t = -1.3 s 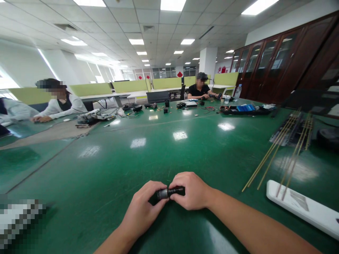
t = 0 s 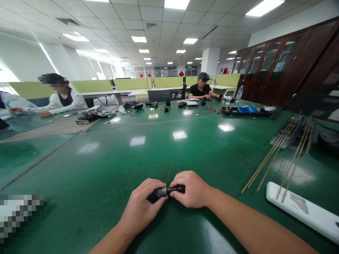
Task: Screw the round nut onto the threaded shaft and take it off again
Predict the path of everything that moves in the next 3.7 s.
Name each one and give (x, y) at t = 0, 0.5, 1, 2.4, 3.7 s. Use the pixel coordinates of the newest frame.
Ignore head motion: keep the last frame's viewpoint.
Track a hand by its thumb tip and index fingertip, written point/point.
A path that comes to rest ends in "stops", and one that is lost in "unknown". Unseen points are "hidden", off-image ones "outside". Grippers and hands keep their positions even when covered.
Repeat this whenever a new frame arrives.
black threaded shaft with round metal nut: (166, 191) (166, 191) (166, 190) (163, 189) (160, 187)
left hand: (163, 195)/(165, 187) (162, 194)/(165, 187) (162, 194)/(164, 186) (160, 194)/(161, 185) (157, 193)/(158, 184)

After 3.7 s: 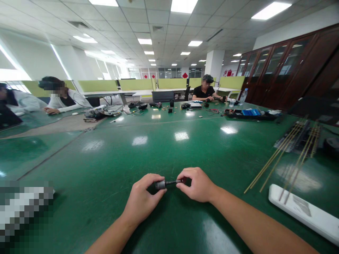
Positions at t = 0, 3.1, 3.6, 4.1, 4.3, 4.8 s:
black threaded shaft with round metal nut: hidden hidden hidden hidden (165, 182) (167, 189)
right hand: (179, 185)/(178, 183) (182, 215)/(169, 201) (182, 216)/(169, 202) (180, 205)/(172, 191) (184, 187)/(177, 172) (177, 195)/(173, 182)

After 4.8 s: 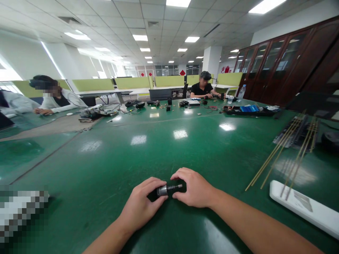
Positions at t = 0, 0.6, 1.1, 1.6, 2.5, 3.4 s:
right hand: (177, 195)/(172, 182) (174, 196)/(171, 191) (174, 195)/(172, 190) (175, 193)/(173, 189) (175, 192)/(174, 188) (178, 190)/(177, 187)

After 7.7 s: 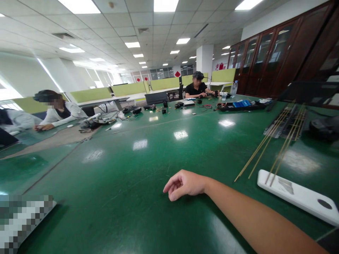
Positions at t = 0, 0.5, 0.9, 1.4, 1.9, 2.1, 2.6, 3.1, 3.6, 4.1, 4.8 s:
right hand: (173, 203)/(164, 193) (172, 203)/(164, 193) (171, 199)/(162, 180) (170, 189)/(165, 171) (166, 188)/(164, 184) (167, 188)/(164, 185) (168, 189)/(165, 185) (168, 187)/(166, 184) (170, 186)/(168, 184) (169, 186)/(169, 183) (170, 183)/(170, 181)

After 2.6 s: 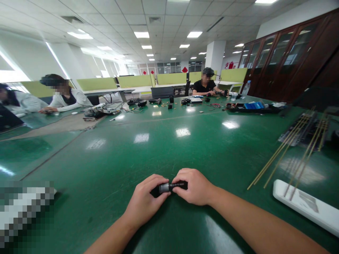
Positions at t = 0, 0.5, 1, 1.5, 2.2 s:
right hand: (176, 190)/(173, 186) (176, 189)/(174, 185) (178, 187)/(176, 185) (177, 187)/(177, 184) (178, 184)/(178, 182)

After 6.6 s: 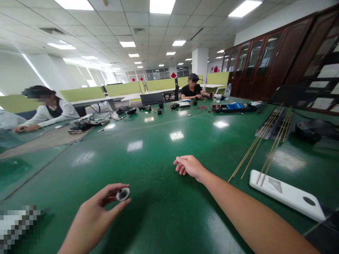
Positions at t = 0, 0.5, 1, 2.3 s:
black threaded shaft with round metal nut: (122, 194) (155, 184) (159, 189) (158, 188)
left hand: (136, 196)/(134, 183) (154, 190)/(154, 180) (156, 193)/(158, 185) (155, 193)/(157, 185)
right hand: (177, 158)/(174, 165) (168, 191)/(161, 176) (164, 192)/(161, 187) (164, 191)/(163, 187)

